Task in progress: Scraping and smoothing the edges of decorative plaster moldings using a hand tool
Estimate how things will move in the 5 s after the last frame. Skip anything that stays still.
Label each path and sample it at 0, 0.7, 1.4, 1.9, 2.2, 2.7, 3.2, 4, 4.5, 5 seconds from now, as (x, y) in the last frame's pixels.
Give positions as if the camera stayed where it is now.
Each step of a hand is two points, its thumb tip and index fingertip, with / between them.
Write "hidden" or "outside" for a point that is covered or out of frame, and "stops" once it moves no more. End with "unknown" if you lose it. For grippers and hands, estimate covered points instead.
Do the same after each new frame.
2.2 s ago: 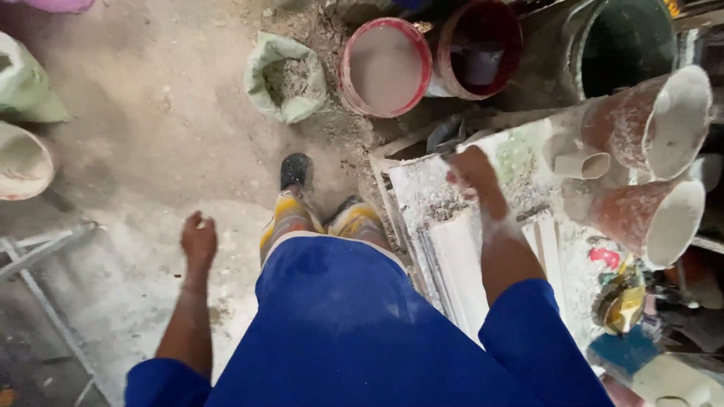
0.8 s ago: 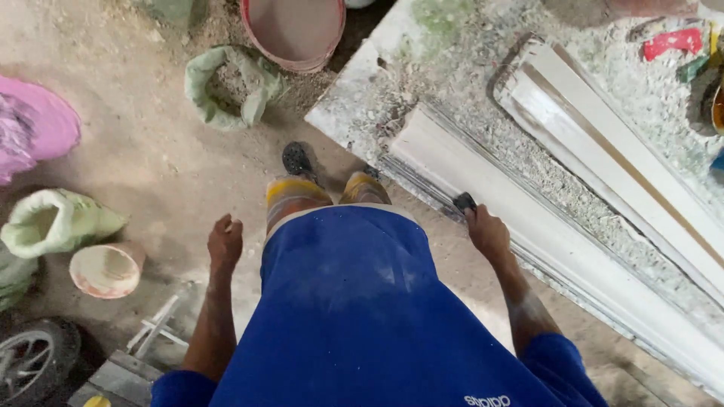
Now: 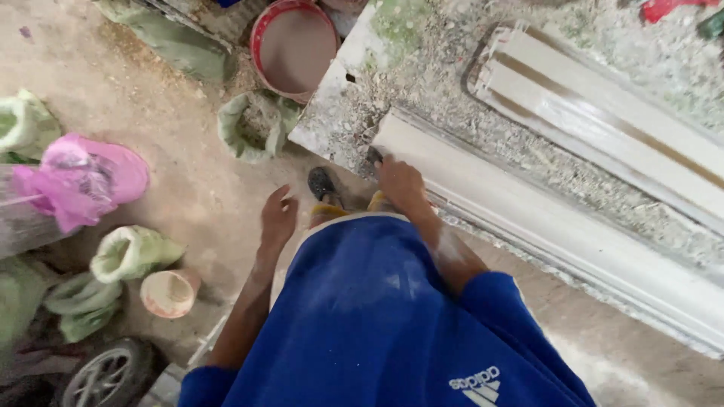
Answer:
hand scraper with dark blade and red-white handle: (382, 164) (383, 186) (394, 177) (523, 239) (416, 187) (596, 282) (513, 244) outside (620, 289) outside
left hand: (291, 197)/(284, 187) (383, 139)/(395, 125) (368, 160)/(390, 146) (377, 153)/(391, 141) (439, 147)/(448, 144) (516, 205)/(540, 189) (540, 222)/(567, 207) (544, 219)/(571, 201) (664, 266)/(691, 240) (658, 278)/(675, 251)
right hand: (385, 167)/(393, 172) (380, 187)/(385, 178) (405, 170)/(407, 180) (531, 229)/(518, 230) (439, 187)/(435, 191) (624, 278)/(611, 272) (540, 245)/(542, 248) outside (664, 301)/(637, 291) outside

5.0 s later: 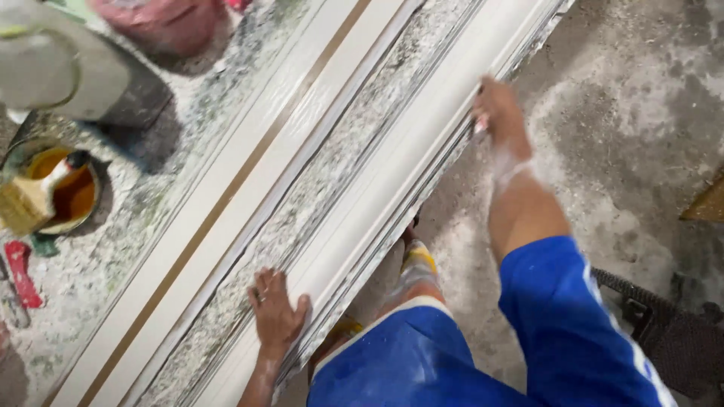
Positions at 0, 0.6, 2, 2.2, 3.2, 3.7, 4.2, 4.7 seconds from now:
hand scraper with dark blade and red-white handle: (482, 107) (429, 178) outside outside outside outside outside outside
left hand: (303, 298)/(279, 273) (389, 149)/(365, 125) outside outside outside (494, 1)/outside (526, 30)/(497, 46) (643, 168)/(642, 199)
right hand: (485, 77)/(476, 97) (460, 130)/(451, 137) outside outside outside outside outside outside

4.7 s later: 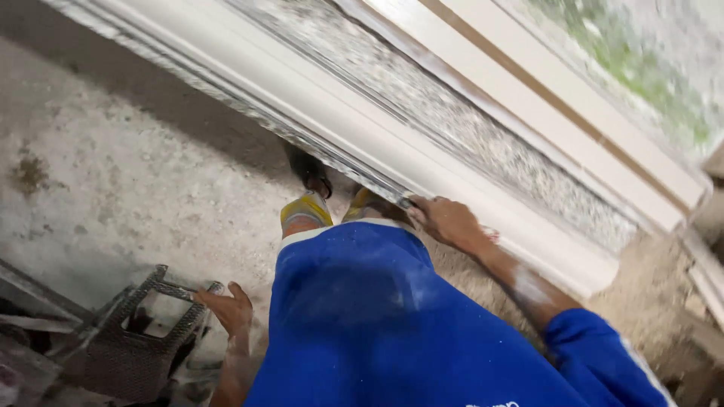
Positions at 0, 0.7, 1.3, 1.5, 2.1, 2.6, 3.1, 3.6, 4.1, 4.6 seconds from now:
hand scraper with dark blade and red-white handle: (421, 210) (110, 10) outside outside outside outside outside outside outside outside
left hand: (233, 281)/(199, 283) (46, 232)/(23, 247) outside outside outside outside outside outside outside outside
right hand: (406, 209)/(409, 200) (89, 15)/(117, 12) outside outside outside outside outside outside outside outside

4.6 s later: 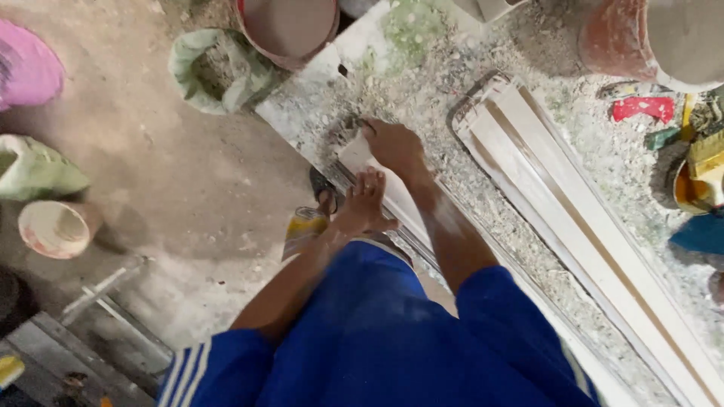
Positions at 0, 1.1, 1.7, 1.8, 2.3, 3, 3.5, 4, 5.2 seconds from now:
hand scraper with dark blade and red-white handle: (371, 129) (426, 163) (397, 139) (390, 130) (407, 147) (318, 124) (314, 122) (248, 127) (465, 249)
left hand: (404, 225)/(382, 176) (383, 219)/(377, 179) (299, 135)/(305, 130) (280, 122)/(287, 118) (264, 100)/(271, 100) (208, 95)/(211, 89) (270, 115)/(279, 121) (210, 117)/(224, 126) (172, 116)/(161, 103)
right hand: (364, 134)/(369, 124) (412, 163)/(419, 173) (389, 145)/(400, 158) (381, 133)/(395, 147) (392, 146)/(406, 160) (300, 152)/(311, 123) (302, 108)/(318, 123) (235, 113)/(247, 122) (493, 246)/(478, 242)

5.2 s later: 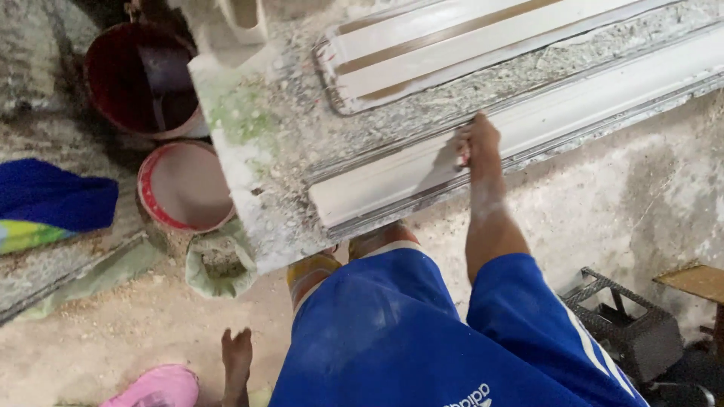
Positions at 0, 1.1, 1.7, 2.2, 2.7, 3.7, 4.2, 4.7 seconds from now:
hand scraper with dark blade and red-white handle: (468, 141) (719, 31) outside outside outside outside outside outside
right hand: (480, 113)/(468, 127) outside/(719, 18) outside outside outside outside outside outside

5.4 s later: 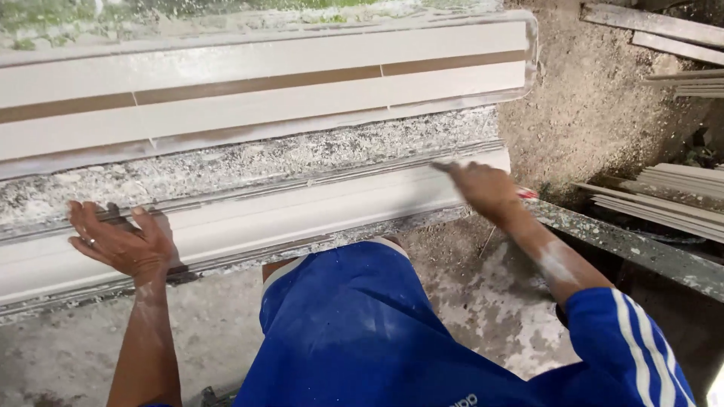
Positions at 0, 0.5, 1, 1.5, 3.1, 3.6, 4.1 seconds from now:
hand scraper with dark blade and red-white handle: (469, 176) (585, 191) (608, 178) (599, 188) (474, 162) (491, 165) (448, 168)
left hand: (132, 211)/(88, 203) (125, 215)/(83, 207) (134, 215)/(90, 211) (125, 218)/(85, 212) (214, 257)/(192, 234) (213, 243)/(186, 246) (216, 249)/(183, 241)
right hand: (464, 181)/(447, 161) (576, 183)/(574, 182) (602, 183)/(601, 181) (585, 187)/(569, 177) (476, 172)/(461, 155) (475, 171)/(466, 159) (440, 178)/(428, 159)

